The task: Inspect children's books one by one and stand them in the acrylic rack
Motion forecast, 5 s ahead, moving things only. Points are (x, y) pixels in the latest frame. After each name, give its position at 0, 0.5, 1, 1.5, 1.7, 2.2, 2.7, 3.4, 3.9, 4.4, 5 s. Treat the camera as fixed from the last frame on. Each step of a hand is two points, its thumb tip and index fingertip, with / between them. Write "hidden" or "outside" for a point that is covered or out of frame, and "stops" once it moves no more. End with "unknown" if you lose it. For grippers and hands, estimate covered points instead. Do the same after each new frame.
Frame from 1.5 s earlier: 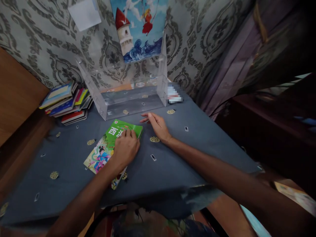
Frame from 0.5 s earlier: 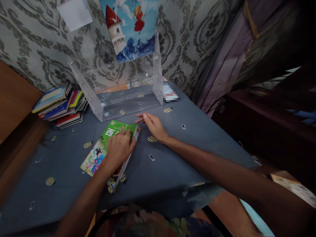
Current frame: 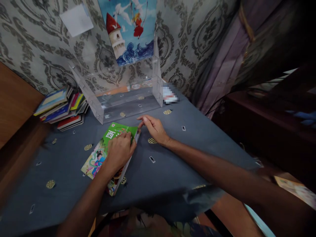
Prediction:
green Journey to the West children's book: (112, 152) (110, 154) (109, 155) (107, 145) (108, 144) (108, 143) (107, 143) (110, 142) (111, 141) (110, 142) (109, 143)
left hand: (133, 138)/(131, 138) (134, 149)/(131, 141) (124, 174)/(122, 148) (122, 173)/(121, 147) (121, 171)/(121, 149) (116, 167)/(119, 158) (115, 166)/(120, 157) (123, 127)/(126, 121) (124, 123)/(126, 118) (123, 123)/(125, 118) (118, 145)/(117, 132)
right hand: (142, 118)/(135, 121) (136, 135)/(136, 138) (124, 133)/(121, 129) (124, 132)/(121, 126) (124, 133)/(121, 127) (126, 149)/(119, 149) (124, 159)/(122, 163) (126, 164)/(126, 169) (125, 165)/(121, 163) (128, 163)/(121, 163) (128, 166)/(121, 165)

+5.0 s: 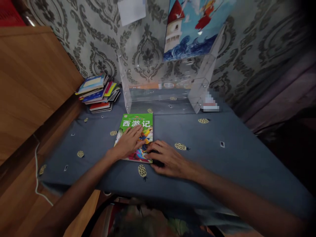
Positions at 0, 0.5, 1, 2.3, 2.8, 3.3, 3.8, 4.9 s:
green Journey to the West children's book: (135, 135) (135, 135) (136, 136) (149, 138) (148, 138) (149, 137) (150, 137) (147, 137)
left hand: (143, 139)/(144, 127) (129, 127)/(128, 118) (129, 126)/(128, 119) (158, 128)/(163, 124) (151, 136)/(155, 127) (162, 156)/(165, 146) (162, 152)/(165, 147) (137, 129)/(139, 124)
right hand: (151, 163)/(145, 160) (140, 132)/(139, 124) (140, 136)/(143, 122) (137, 156)/(128, 150) (166, 133)/(159, 126) (169, 133)/(162, 127) (169, 136)/(163, 127) (164, 165)/(160, 165)

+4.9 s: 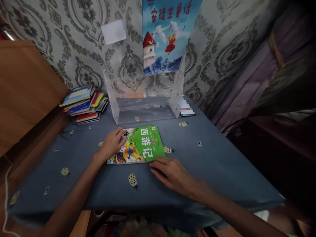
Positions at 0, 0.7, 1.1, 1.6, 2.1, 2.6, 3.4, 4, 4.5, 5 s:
green Journey to the West children's book: (135, 144) (128, 151) (124, 144) stops
left hand: (126, 137)/(127, 132) (111, 158)/(112, 150) (109, 151)/(110, 144) (110, 148)/(111, 143) (130, 131)/(134, 126) (135, 136)/(138, 130) (136, 168)/(138, 157) (135, 166)/(137, 158) (136, 167)/(137, 158) (116, 140)/(113, 133)
right hand: (152, 170)/(149, 170) (144, 146)/(145, 150) (141, 142)/(140, 142) (140, 142)/(139, 142) (140, 143)/(138, 141) (140, 143)/(138, 141) (142, 142)/(137, 140) (141, 155)/(134, 153) (140, 161)/(133, 161) (139, 150)/(134, 146)

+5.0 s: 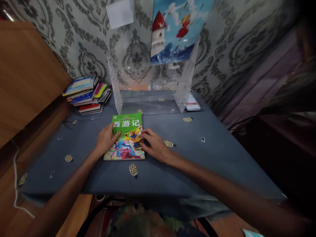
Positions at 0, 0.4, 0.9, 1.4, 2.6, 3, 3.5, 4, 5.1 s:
green Journey to the West children's book: (126, 135) (126, 137) (134, 130) (137, 112) (127, 135) (128, 136) (128, 136) (129, 135) (130, 136)
left hand: (119, 132)/(115, 124) (114, 129)/(111, 127) (118, 120)/(119, 117) (116, 107)/(120, 107) (106, 151)/(121, 142) (116, 134)/(120, 128) (140, 121)/(143, 117) (140, 138)/(144, 132) (139, 152)/(144, 147)
right hand: (141, 142)/(136, 139) (142, 140)/(138, 133) (147, 125)/(143, 126) (157, 115)/(154, 112) (146, 135)/(135, 133) (148, 136)/(139, 132) (147, 135)/(139, 132) (151, 133)/(146, 118) (151, 136)/(141, 133)

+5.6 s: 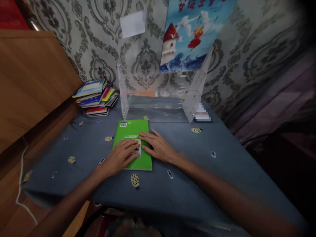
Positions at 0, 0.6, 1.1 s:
left hand: (137, 154)/(141, 146) (128, 134)/(128, 125) (127, 135)/(128, 127)
right hand: (143, 146)/(137, 139) (139, 133)/(137, 125) (143, 161)/(141, 144)

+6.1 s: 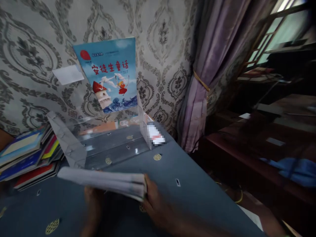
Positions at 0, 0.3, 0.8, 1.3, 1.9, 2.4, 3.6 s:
green Journey to the West children's book: (106, 184) (111, 190) (113, 185) (104, 78) (118, 90) (120, 102) (120, 103)
right hand: (136, 191)/(131, 180) (134, 192)/(131, 179) (136, 193)/(131, 180) (124, 92)/(124, 80) (132, 99)/(129, 90) (135, 98)/(136, 96) (135, 94)/(129, 85)

